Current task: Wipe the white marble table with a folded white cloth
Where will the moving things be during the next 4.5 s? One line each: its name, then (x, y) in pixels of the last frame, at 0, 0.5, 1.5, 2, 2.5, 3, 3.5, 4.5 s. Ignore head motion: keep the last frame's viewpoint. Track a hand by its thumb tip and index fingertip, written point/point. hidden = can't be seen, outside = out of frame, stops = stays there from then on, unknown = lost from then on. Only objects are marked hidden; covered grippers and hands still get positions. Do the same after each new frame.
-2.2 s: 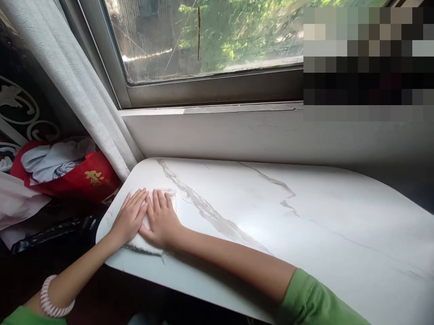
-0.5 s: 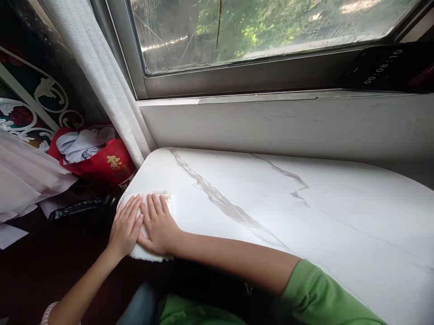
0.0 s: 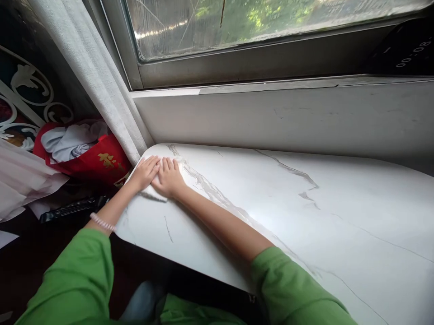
folded white cloth: (157, 179) (171, 155) (196, 249) (209, 177) (213, 158) (232, 201) (271, 250) (269, 171)
left hand: (157, 166)/(161, 160) (167, 147)/(173, 142) (190, 233)/(203, 208) (207, 166)/(211, 157) (213, 149)/(216, 143) (231, 187)/(232, 173) (273, 244)/(280, 215) (277, 160)/(271, 152)
right hand: (151, 179)/(158, 160) (167, 154)/(171, 143) (188, 255)/(185, 219) (206, 177)/(208, 160) (212, 158)/(213, 146) (232, 203)/(228, 179) (271, 254)/(264, 214) (272, 167)/(270, 153)

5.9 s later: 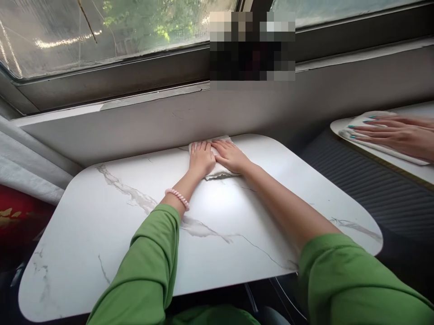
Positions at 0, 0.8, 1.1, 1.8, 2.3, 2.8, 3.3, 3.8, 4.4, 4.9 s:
folded white cloth: (216, 158) (259, 206) (286, 237) (243, 163) (247, 164) (315, 218) (313, 210) (272, 160) (264, 146) (276, 160)
left hand: (211, 151)/(210, 143) (262, 199)/(254, 177) (293, 233)/(276, 201) (244, 159)/(237, 146) (245, 160)/(240, 147) (325, 216)/(308, 189) (322, 209)/(307, 185) (273, 157)/(266, 144) (266, 139)/(260, 130) (279, 155)/(269, 143)
right hand: (214, 155)/(208, 144) (262, 204)/(256, 180) (290, 230)/(282, 203) (246, 157)/(234, 146) (248, 159)/(238, 146) (324, 213)/(307, 185) (318, 202)/(300, 179) (275, 153)/(264, 144) (266, 139)/(256, 131) (279, 153)/(269, 144)

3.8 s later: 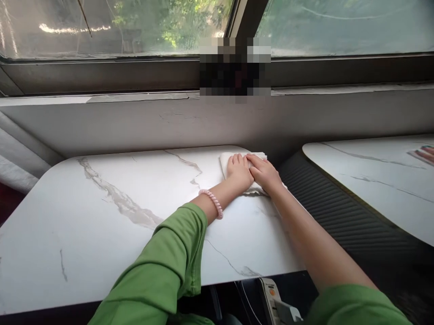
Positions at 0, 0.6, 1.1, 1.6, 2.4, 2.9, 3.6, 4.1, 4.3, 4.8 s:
folded white cloth: (248, 172) (243, 158) (251, 173) (283, 235) (229, 181) (215, 161) (213, 221) (201, 247) (193, 219) (173, 165)
left hand: (248, 169)/(244, 157) (244, 152)/(241, 143) (253, 168)/(247, 156) (290, 232)/(279, 205) (230, 176)/(227, 163) (212, 156)/(211, 147) (214, 217)/(211, 195) (207, 248)/(202, 217) (198, 213)/(191, 193) (170, 158)/(171, 150)
right hand: (250, 166)/(243, 156) (245, 152)/(238, 144) (253, 166)/(247, 157) (287, 232)/(285, 209) (233, 173)/(226, 162) (216, 156)/(212, 147) (216, 216)/(210, 192) (206, 245)/(200, 218) (195, 216)/(188, 192) (172, 161)/(171, 151)

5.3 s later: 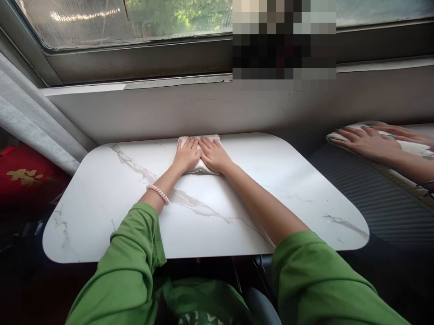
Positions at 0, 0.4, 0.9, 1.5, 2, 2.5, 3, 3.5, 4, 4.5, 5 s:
folded white cloth: (200, 155) (199, 209) (184, 225) (155, 155) (156, 166) (147, 240) (122, 179) (123, 159) (92, 214) (79, 231) (104, 166)
left hand: (199, 149)/(197, 140) (200, 203)/(198, 183) (184, 220)/(184, 196) (152, 147)/(154, 140) (153, 161)/(155, 151) (149, 240)/(147, 210) (119, 171)/(121, 161) (120, 154)/(121, 145) (92, 204)/(100, 188) (74, 220)/(82, 201) (100, 158)/(104, 150)
right hand: (200, 151)/(198, 141) (199, 207)/(193, 183) (183, 224)/(176, 198) (153, 150)/(154, 140) (155, 164)/(155, 152) (145, 242)/(140, 213) (119, 176)/(121, 161) (118, 157)/(121, 144) (85, 218)/(95, 192) (69, 235)/(74, 206) (96, 165)/(102, 151)

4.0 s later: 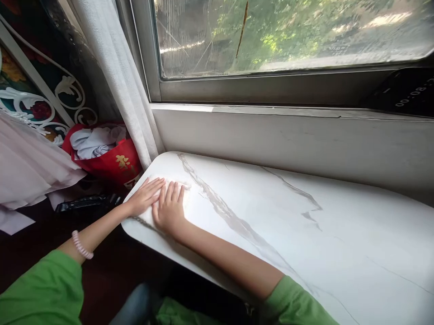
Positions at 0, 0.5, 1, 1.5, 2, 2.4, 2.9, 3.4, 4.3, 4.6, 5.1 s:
folded white cloth: (157, 203) (146, 212) (170, 166) (208, 167) (379, 206) (427, 231) (350, 219) (194, 172) (168, 187) (212, 189) (388, 235)
left hand: (159, 195)/(167, 183) (144, 202)/(151, 189) (170, 158)/(173, 152) (208, 160)/(209, 153) (378, 196)/(371, 181) (428, 216)/(433, 205) (349, 207)/(357, 198) (193, 166)/(197, 159) (166, 184)/(163, 174) (215, 184)/(205, 174) (416, 230)/(383, 205)
right hand: (153, 204)/(164, 186) (141, 213)/(147, 191) (166, 163)/(173, 153) (208, 166)/(210, 155) (377, 204)/(366, 185) (427, 225)/(432, 210) (346, 213)/(359, 200) (192, 172)/(199, 160) (168, 190)/(164, 174) (212, 191)/(206, 175) (394, 233)/(383, 210)

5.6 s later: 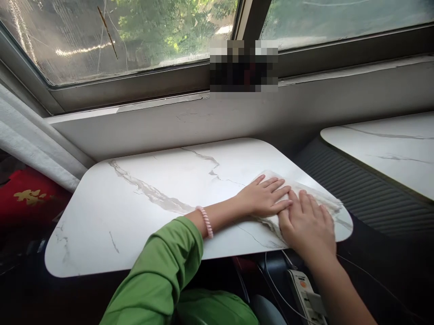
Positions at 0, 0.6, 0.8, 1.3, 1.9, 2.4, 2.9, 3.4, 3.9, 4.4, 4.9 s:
folded white cloth: (292, 210) (127, 227) (76, 243) (99, 208) (219, 172) (252, 167) (159, 165) (94, 187) (129, 173) (229, 161) (287, 199)
left hand: (291, 205)/(288, 187) (122, 217)/(129, 201) (67, 239)/(77, 220) (96, 200)/(99, 189) (219, 165)/(214, 156) (248, 160)/(248, 152) (155, 160)/(157, 153) (88, 184)/(91, 177) (126, 170)/(126, 163) (226, 155)/(221, 148) (285, 193)/(279, 178)
right hand: (282, 209)/(290, 187) (119, 227)/(127, 203) (64, 251)/(73, 222) (95, 208)/(99, 189) (218, 170)/(215, 159) (249, 165)/(251, 154) (155, 163)/(158, 153) (87, 189)/(91, 176) (127, 174)/(126, 163) (228, 159)/(224, 149) (285, 200)/(279, 176)

